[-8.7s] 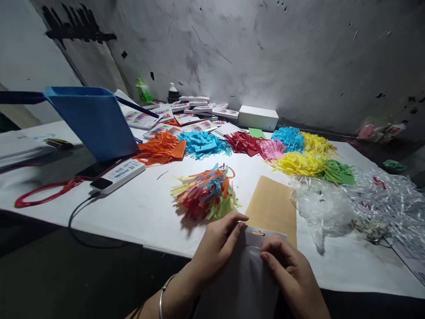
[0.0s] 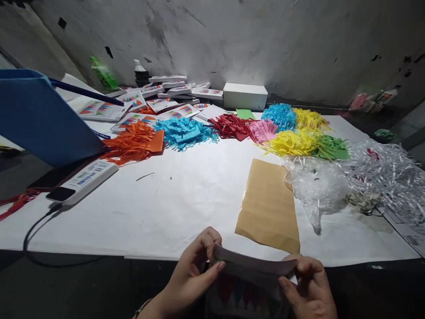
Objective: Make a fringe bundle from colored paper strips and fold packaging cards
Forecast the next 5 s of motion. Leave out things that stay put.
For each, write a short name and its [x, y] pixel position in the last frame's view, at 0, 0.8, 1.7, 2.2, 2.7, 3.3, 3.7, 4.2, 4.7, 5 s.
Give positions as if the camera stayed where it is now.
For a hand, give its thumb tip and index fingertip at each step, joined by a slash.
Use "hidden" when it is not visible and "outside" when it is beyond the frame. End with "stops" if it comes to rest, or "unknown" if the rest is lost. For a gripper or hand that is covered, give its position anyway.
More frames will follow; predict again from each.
brown glossy sticker sheet: [269, 204] [269, 204] [269, 204] [269, 204] [269, 204] [269, 204] [269, 204] [269, 204] [257, 235] [263, 235]
white printed packaging box: [251, 288] [250, 292] [239, 299] [236, 298] [263, 292] [254, 292] [274, 298] [257, 294] [207, 271] [202, 273]
left hand: [222, 259]/[214, 261] [230, 278]/[240, 262] [234, 298]/[242, 261] [250, 315]/[229, 233] [259, 308]/[260, 297] [285, 302]/[288, 312] [263, 282]/[273, 278] [222, 266]/[234, 266] [208, 223]/[213, 234] [214, 230]/[218, 239]

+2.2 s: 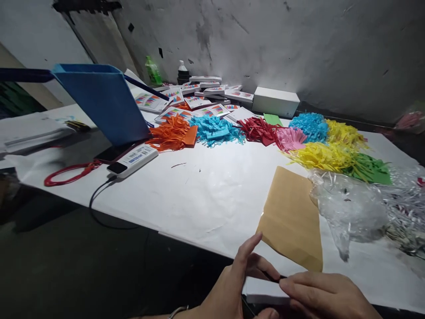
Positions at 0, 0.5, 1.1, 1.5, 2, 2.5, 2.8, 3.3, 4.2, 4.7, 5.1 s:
brown glossy sticker sheet: [292, 215] [292, 215] [292, 215] [292, 215] [292, 215] [277, 242] [284, 245] [284, 248] [285, 249] [287, 251] [293, 250]
white printed packaging box: [264, 297] [292, 299] [282, 297] [301, 309] [286, 300] [233, 264] [230, 264] [257, 289] hidden hidden hidden
left hand: [278, 318]/[259, 233] [291, 314]/[287, 304] [318, 318]/outside [292, 290]/[300, 289] [252, 262]/[265, 265] [237, 219]/[239, 230] [242, 226]/[244, 236] [258, 268]/[262, 282] unknown

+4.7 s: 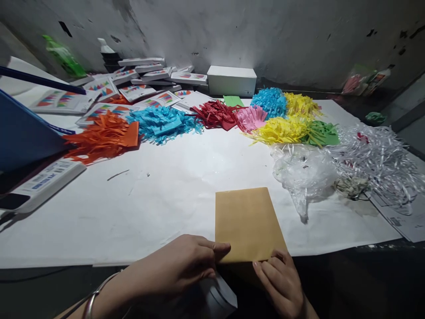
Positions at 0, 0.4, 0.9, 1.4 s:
brown glossy sticker sheet: [250, 237] [251, 236] [249, 201] [233, 202]
white printed packaging box: hidden hidden [147, 297] [161, 311]
right hand: [265, 272]/[253, 266] [288, 283]/[285, 279] [245, 194]/[245, 176] [197, 274]/[210, 273]

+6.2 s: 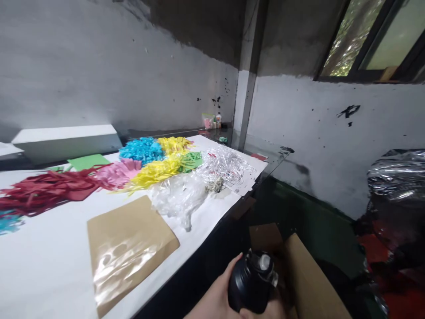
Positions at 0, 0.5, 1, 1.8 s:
black drinking bottle: [252, 282] [255, 268] [253, 260] [247, 259]
left hand: outside/[247, 255] [259, 304]/[242, 245] [252, 297]/[236, 243] [249, 278]/[236, 239]
right hand: [245, 308]/[255, 268] [247, 282]/[269, 238] [240, 269]/[265, 229] [257, 273]/[233, 232]

